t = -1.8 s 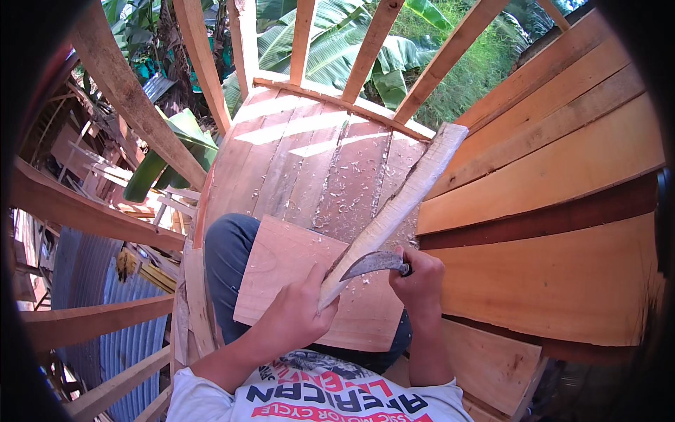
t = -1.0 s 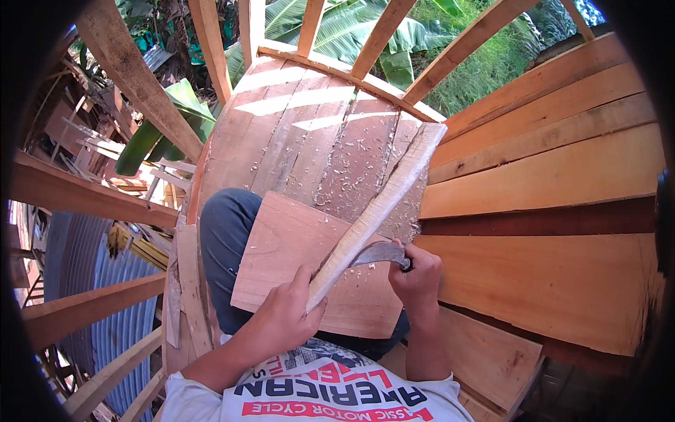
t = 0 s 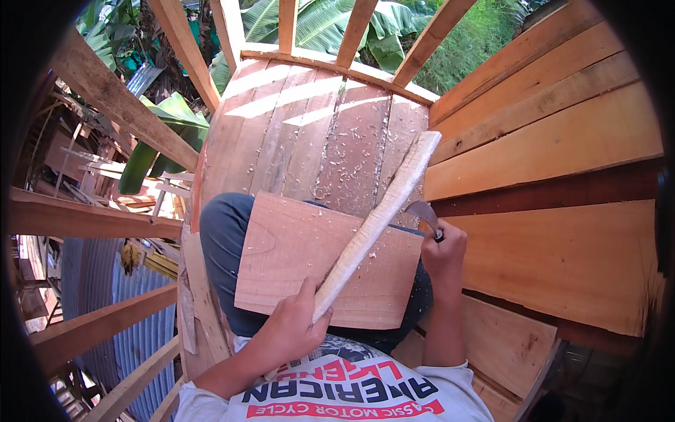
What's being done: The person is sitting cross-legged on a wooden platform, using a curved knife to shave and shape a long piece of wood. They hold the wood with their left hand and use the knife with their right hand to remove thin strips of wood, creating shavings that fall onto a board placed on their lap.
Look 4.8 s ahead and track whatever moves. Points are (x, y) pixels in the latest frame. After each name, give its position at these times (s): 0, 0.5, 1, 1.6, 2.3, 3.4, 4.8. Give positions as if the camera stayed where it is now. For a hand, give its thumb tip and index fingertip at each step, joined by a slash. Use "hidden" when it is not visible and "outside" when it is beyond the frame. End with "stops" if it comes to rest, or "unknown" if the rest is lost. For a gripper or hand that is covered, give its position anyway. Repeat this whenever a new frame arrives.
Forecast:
long pale piece of wood: (380, 219) (380, 204) (390, 230) (389, 241) (375, 229) (383, 245) (377, 244)
curved knife with dark handle: (429, 218) (386, 238) (458, 192) (443, 205) (384, 244) (433, 214) (400, 248)
left hand: (329, 311)/(320, 290) (332, 302)/(321, 276) (332, 321)/(321, 301) (332, 323)/(323, 305) (324, 321)/(314, 303) (326, 333)/(319, 315) (302, 322)/(300, 304)
right hand: (426, 223)/(429, 235) (399, 222)/(404, 237) (442, 192)/(443, 214) (438, 220)/(438, 227) (403, 236)/(402, 242) (417, 219)/(419, 233) (405, 234)/(407, 240)

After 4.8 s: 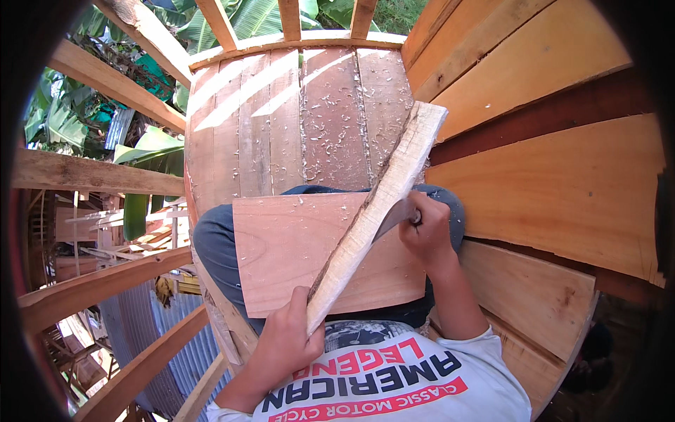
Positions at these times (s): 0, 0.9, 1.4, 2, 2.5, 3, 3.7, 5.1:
long pale piece of wood: (373, 215) (370, 220) (358, 218) (340, 204) (339, 210) (345, 207) (336, 209) (335, 209)
curved knife with dark handle: (401, 212) (440, 173) (392, 209) (370, 229) (383, 207) (400, 188) (357, 233) (404, 177)
left hand: (315, 318)/(309, 301) (313, 322)/(307, 301) (313, 320)/(304, 299) (299, 308)/(282, 288) (301, 313)/(285, 292) (300, 311)/(287, 291) (298, 314)/(286, 290) (293, 320)/(283, 294)
right hand: (402, 196)/(407, 202) (420, 181)/(426, 200) (390, 218)/(401, 221) (374, 244)/(390, 235) (379, 227)/(400, 228) (386, 212)/(406, 215) (381, 220)/(400, 218) (398, 205)/(414, 212)

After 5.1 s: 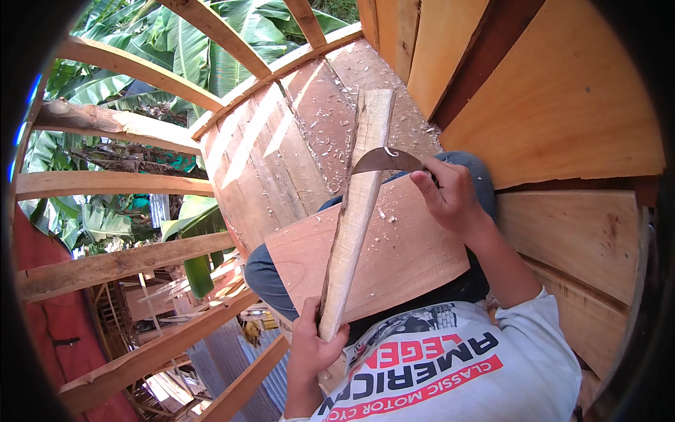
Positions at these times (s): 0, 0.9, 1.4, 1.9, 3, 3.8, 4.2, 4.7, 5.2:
long pale piece of wood: (355, 213) (366, 211) (374, 217) (376, 218) (371, 217) (365, 213) (364, 219) (356, 220) (357, 217)
curved knife with dark handle: (399, 160) (378, 227) (409, 170) (410, 169) (390, 199) (369, 225) (402, 150) (395, 145) (388, 225)
left hand: (347, 324)/(331, 304) (347, 322)/(334, 299) (346, 328)/(334, 305) (349, 329)/(335, 305) (346, 329)/(336, 300) (341, 331)/(333, 302) (340, 331)/(332, 303) (339, 331)/(331, 303) (336, 347)/(331, 314)
right hand: (401, 190)/(425, 190) (386, 230)/(409, 218) (408, 189)/(426, 190) (401, 202)/(422, 201) (395, 205)/(411, 197) (386, 209)/(405, 203) (398, 191)/(416, 189) (404, 180)/(419, 184) (414, 265)/(398, 253)

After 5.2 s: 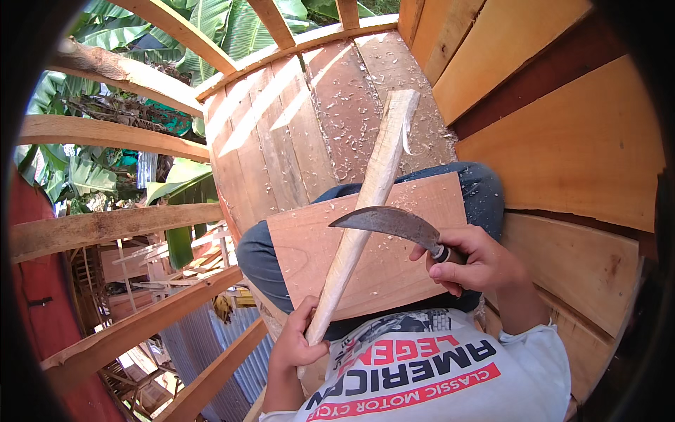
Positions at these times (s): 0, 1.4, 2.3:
long pale piece of wood: (365, 211) (385, 223) (367, 220)
curved knife with dark handle: (409, 227) (447, 163) (435, 155)
right hand: (431, 272)/(414, 258) (453, 210)/(438, 212) (432, 207)/(429, 209)

